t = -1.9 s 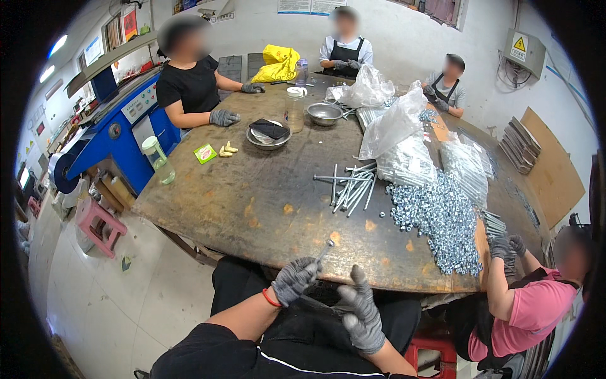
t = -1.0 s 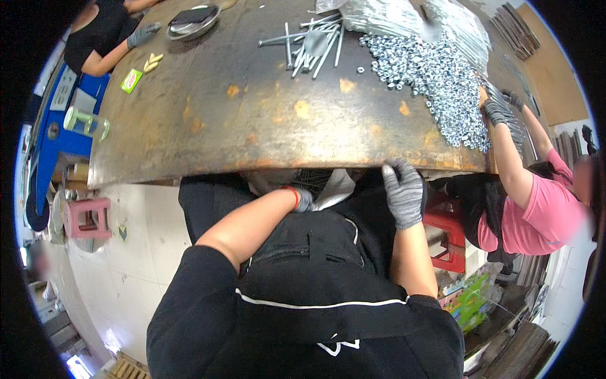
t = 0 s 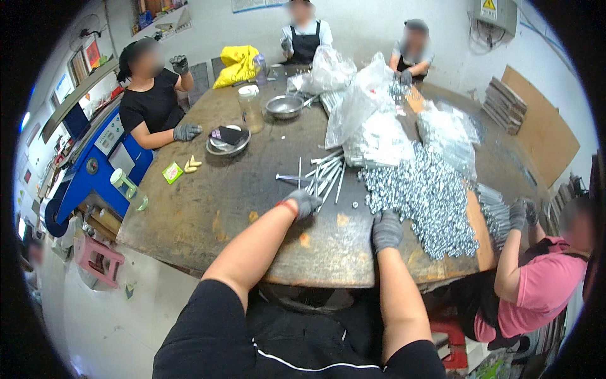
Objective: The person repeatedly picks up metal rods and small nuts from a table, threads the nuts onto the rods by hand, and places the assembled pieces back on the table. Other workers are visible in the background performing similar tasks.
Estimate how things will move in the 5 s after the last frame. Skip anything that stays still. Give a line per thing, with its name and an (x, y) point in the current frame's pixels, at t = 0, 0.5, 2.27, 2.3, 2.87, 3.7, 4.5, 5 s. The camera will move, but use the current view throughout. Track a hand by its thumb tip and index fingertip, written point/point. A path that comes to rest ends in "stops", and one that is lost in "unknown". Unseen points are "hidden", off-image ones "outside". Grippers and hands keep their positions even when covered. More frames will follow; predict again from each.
long steel bolt: hidden (275, 240) (326, 308) (324, 308) (311, 311) hidden hidden hidden
long steel bolt: (295, 179) (281, 200) (281, 200) (281, 200) (281, 200) (281, 200) (274, 228) (296, 309)
small steel nut: hidden hidden (342, 304) (338, 304) (326, 308) hidden hidden hidden
left hand: (319, 204)/(315, 208) (276, 261)/(282, 265) (318, 312)/(322, 307) (318, 313)/(323, 306) (308, 316)/(311, 313) (305, 237)/(309, 228) (278, 233)/(282, 223) (305, 308)/(309, 311)
right hand: (378, 215)/(385, 216) (387, 217)/(388, 213) (340, 287)/(331, 286) (343, 286)/(324, 281) (326, 305)/(329, 305) (381, 221)/(395, 214) (363, 267)/(360, 261) (315, 307)/(316, 301)

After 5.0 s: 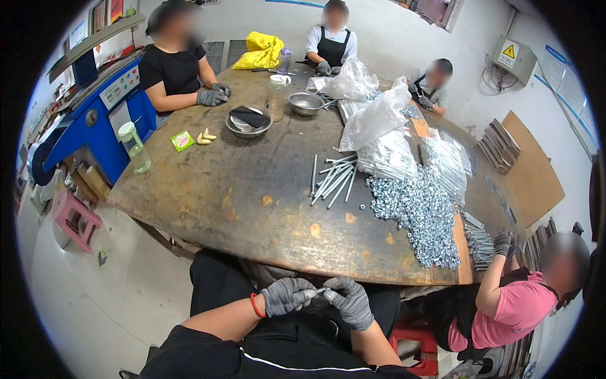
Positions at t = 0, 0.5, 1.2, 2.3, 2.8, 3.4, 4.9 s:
long steel bolt: (311, 293) (318, 300) (324, 309) (324, 295) (321, 284) (322, 282) (322, 290)
small steel nut: hidden hidden (338, 302) (333, 294) (328, 285) (385, 239) hidden
left hand: (314, 294)/(316, 297) (322, 300)/(324, 294) (321, 305)/(325, 315) (321, 297)/(327, 302) (319, 292)/(320, 289) (321, 284)/(321, 290) (324, 298)/(327, 290)
right hand: (325, 294)/(326, 288) (330, 293)/(334, 295) (341, 307)/(327, 299) (328, 296)/(326, 287) (325, 287)/(328, 281) (397, 229)/(406, 229) (346, 274)/(320, 273)

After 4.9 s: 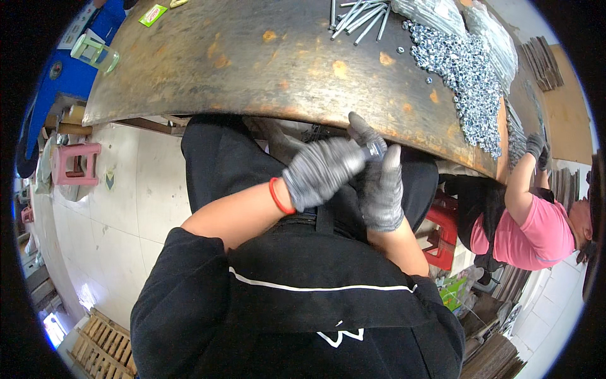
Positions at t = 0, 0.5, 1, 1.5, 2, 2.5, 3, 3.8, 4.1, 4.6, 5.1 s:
long steel bolt: (358, 154) (352, 167) hidden hidden hidden hidden hidden hidden hidden hidden hidden
long steel bolt: (333, 11) (333, 11) (333, 11) (333, 11) (321, 27) (278, 67) (326, 92) (357, 153) (376, 155) (365, 156) (357, 152)
long steel bolt: hidden hidden hidden hidden (330, 20) (284, 32) stops
small steel nut: (429, 81) (429, 81) (429, 81) (427, 80) (417, 90) (405, 103) (388, 120) (408, 140) (418, 151) (406, 156) (374, 141)
left hand: (358, 166)/(362, 153) (353, 173)/(356, 167) (342, 151)/(338, 146) (337, 29)/(318, 20) (321, 38)/(320, 47) (306, 102)/(312, 94) (319, 115)/(330, 110) (340, 160)/(343, 154) (355, 164)/(359, 165) (337, 164)/(342, 154) (348, 154)/(349, 168)
right hand: (392, 134)/(353, 129) (361, 166)/(365, 162) (429, 124)/(438, 119) (422, 81)/(433, 79) (423, 88)/(429, 90) (427, 99)/(432, 96) (384, 125)/(387, 114) (390, 147)/(391, 149) (413, 159)/(415, 128) (387, 159)/(394, 145) (367, 148)/(367, 139)

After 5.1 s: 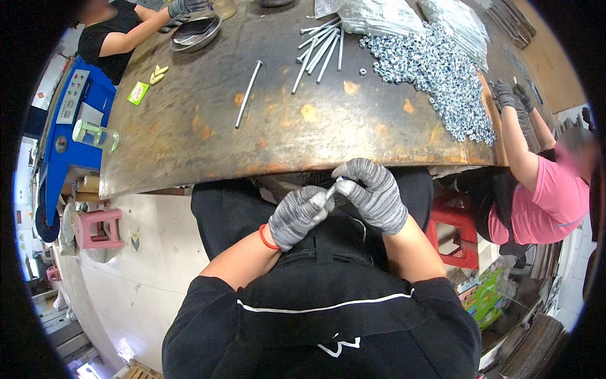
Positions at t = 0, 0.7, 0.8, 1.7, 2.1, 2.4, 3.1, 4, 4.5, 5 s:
long steel bolt: (330, 192) (314, 165) (315, 165) (321, 204) (326, 212) (331, 216) (320, 200) hidden hidden hidden
left hand: (324, 196)/(331, 206) (312, 171)/(318, 164) (313, 171)/(318, 165) (325, 202)/(333, 217) (331, 217)/(334, 207) (335, 222)/(341, 211) (326, 209)/(332, 197) (340, 167)/(336, 156) (347, 207)/(349, 200) (261, 111)/(251, 114)
right hand: (338, 187)/(338, 177) (368, 78)/(383, 75) (365, 75)/(380, 73) (347, 200)/(340, 185) (339, 204)/(348, 198) (338, 212)/(347, 205) (316, 254)/(314, 177) (364, 186)/(365, 177) (389, 124)/(399, 114) (378, 87)/(383, 83)

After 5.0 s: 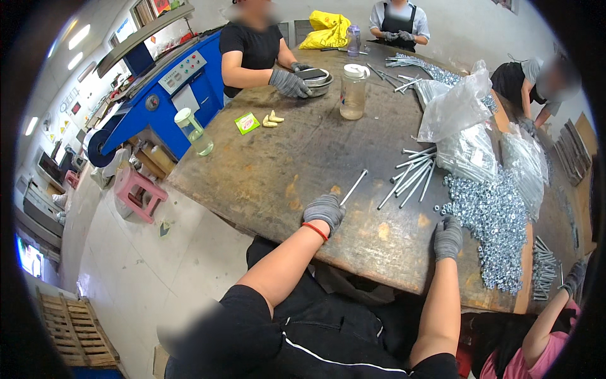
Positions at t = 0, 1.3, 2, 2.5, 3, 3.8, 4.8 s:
long steel bolt: (349, 192) (377, 303) (381, 312) (388, 326) (382, 296) (369, 273) (368, 317)
small steel nut: hidden (382, 297) (391, 312) (399, 324) (395, 294) hidden hidden
left hand: (344, 207)/(334, 205) (369, 304)/(371, 300) (374, 313)/(378, 307) (371, 344)/(388, 333) (377, 298)/(379, 292) (364, 273)/(366, 281) (365, 316)/(366, 321)
right hand: (441, 223)/(447, 220) (379, 305)/(381, 294) (385, 300)/(391, 309) (397, 333)/(384, 325) (386, 300)/(390, 292) (437, 214)/(445, 214) (378, 322)/(379, 310)

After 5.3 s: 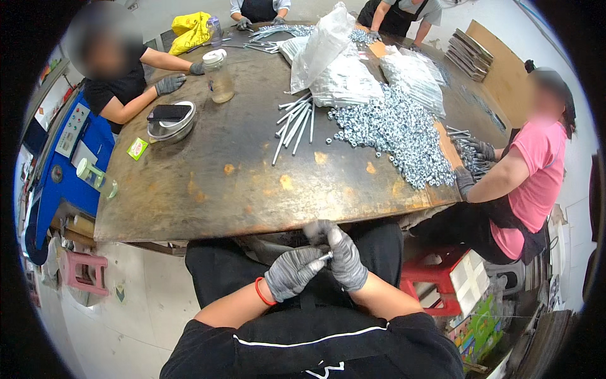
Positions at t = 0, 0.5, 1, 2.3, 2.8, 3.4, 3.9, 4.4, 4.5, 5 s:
long steel bolt: (322, 259) (310, 256) hidden hidden hidden hidden hidden hidden hidden hidden
long steel bolt: (279, 145) (279, 145) (279, 145) (267, 201) (307, 249) (268, 209) hidden hidden hidden hidden
long steel bolt: hidden hidden hidden hidden hidden hidden (280, 130) (294, 121) (293, 122) (260, 191)
small steel nut: hidden hidden hidden hidden (322, 246) (271, 195) hidden hidden hidden hidden
left hand: (316, 261)/(322, 253) (311, 258)/(315, 254) (315, 247)/(312, 241) (273, 205)/(274, 198) (309, 253)/(315, 255) (282, 219)/(288, 217) (309, 239)/(307, 233) (294, 130)/(280, 126) (290, 131)/(278, 134) (265, 186)/(273, 186)
right hand: (328, 233)/(312, 232) (319, 254)/(318, 246) (356, 201)/(359, 195) (328, 197)/(325, 192) (321, 253)/(318, 243) (306, 256)/(295, 223) (331, 211)/(334, 203) (329, 147)/(335, 144) (329, 151)/(335, 147) (333, 189)/(330, 182)

